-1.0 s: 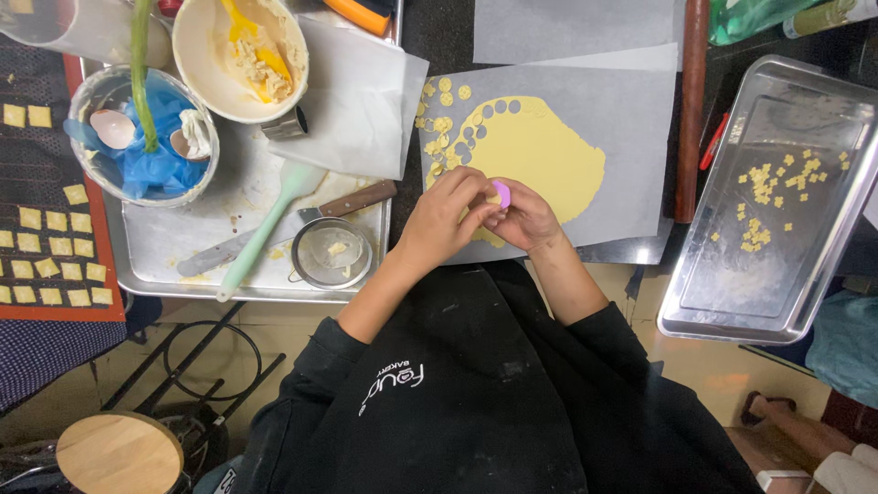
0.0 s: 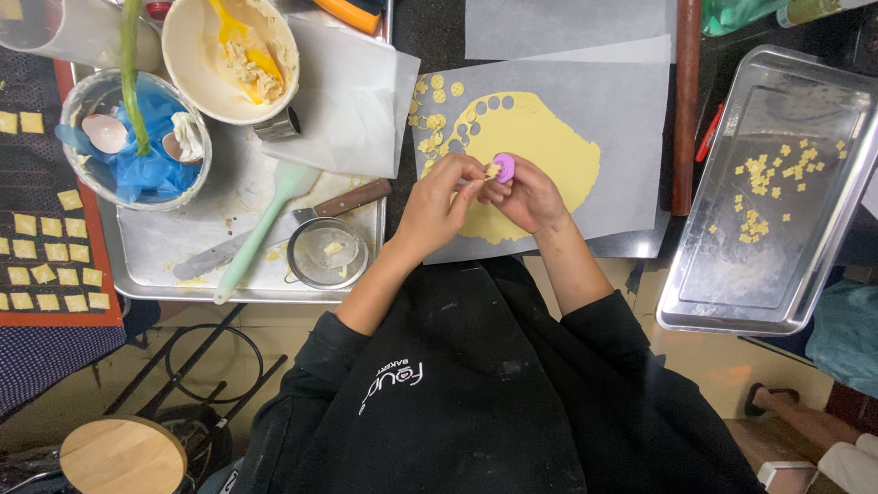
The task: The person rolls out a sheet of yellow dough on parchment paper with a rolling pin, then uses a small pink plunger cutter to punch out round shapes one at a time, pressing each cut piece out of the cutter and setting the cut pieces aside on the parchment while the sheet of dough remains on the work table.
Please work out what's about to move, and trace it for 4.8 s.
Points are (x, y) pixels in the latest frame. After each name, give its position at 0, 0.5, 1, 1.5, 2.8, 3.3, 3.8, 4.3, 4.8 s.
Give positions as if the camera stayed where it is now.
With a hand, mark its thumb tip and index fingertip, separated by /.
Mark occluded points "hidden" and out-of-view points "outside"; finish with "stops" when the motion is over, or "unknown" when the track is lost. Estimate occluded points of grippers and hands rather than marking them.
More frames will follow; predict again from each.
small pink plunger cutter: (503, 167) (519, 159) (490, 160) (489, 163) (468, 162) (466, 169) (463, 170) (476, 165) (508, 188)
round yellow dough cutout: (492, 170) (452, 134) hidden hidden hidden hidden hidden hidden hidden
left hand: (476, 182)/(477, 175) (447, 137)/(449, 124) (433, 147)/(436, 136) (440, 214)/(439, 188) (438, 235)/(424, 190) (437, 235)/(429, 187) (427, 230)/(440, 189) (429, 229)/(438, 191) (498, 205)/(494, 177)
right hand: (507, 161)/(508, 180) (522, 151)/(521, 168) (490, 157)/(502, 169) (490, 161)/(496, 163) (469, 168)/(479, 164) (477, 173)/(472, 171) (477, 175)/(470, 171) (479, 163)/(485, 170) (507, 182)/(499, 192)

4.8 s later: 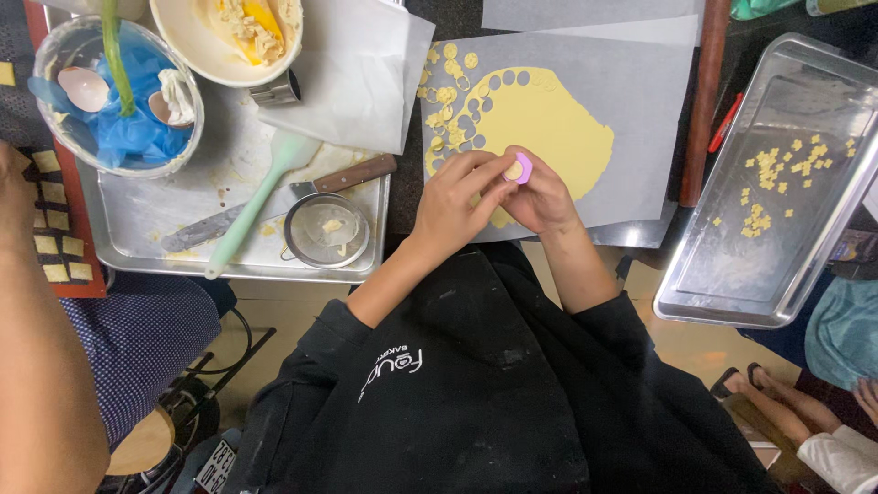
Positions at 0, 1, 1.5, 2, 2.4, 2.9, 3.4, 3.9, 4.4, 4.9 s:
small pink plunger cutter: (519, 169) (521, 171) (522, 171) (517, 176) (528, 166) (540, 160) (549, 159) (546, 167) (539, 168) (532, 169)
flower-shaped yellow dough cutout: (513, 170) (519, 172) (521, 172) (514, 178) (525, 166) (537, 160) (545, 160) (542, 168) (536, 169) (528, 172)
thin yellow dough ring: hidden hidden hidden hidden (499, 165) (485, 95) (513, 65) stops
left hand: (511, 187)/(510, 157) (519, 185)/(515, 167) (518, 185)/(521, 165) (507, 181)/(510, 170) (489, 167)/(487, 160) (476, 99)/(476, 94) (506, 63)/(507, 55) (537, 177)/(543, 161) (528, 171)/(530, 161) (523, 178)/(530, 162)
right hand: (518, 163)/(509, 173) (530, 165)/(517, 173) (529, 166)/(519, 171) (525, 171)/(510, 180) (532, 161)/(533, 177) (541, 153)/(544, 172) (551, 153)/(550, 171) (548, 157)/(537, 173) (541, 157)/(536, 178) (534, 160)/(523, 176)

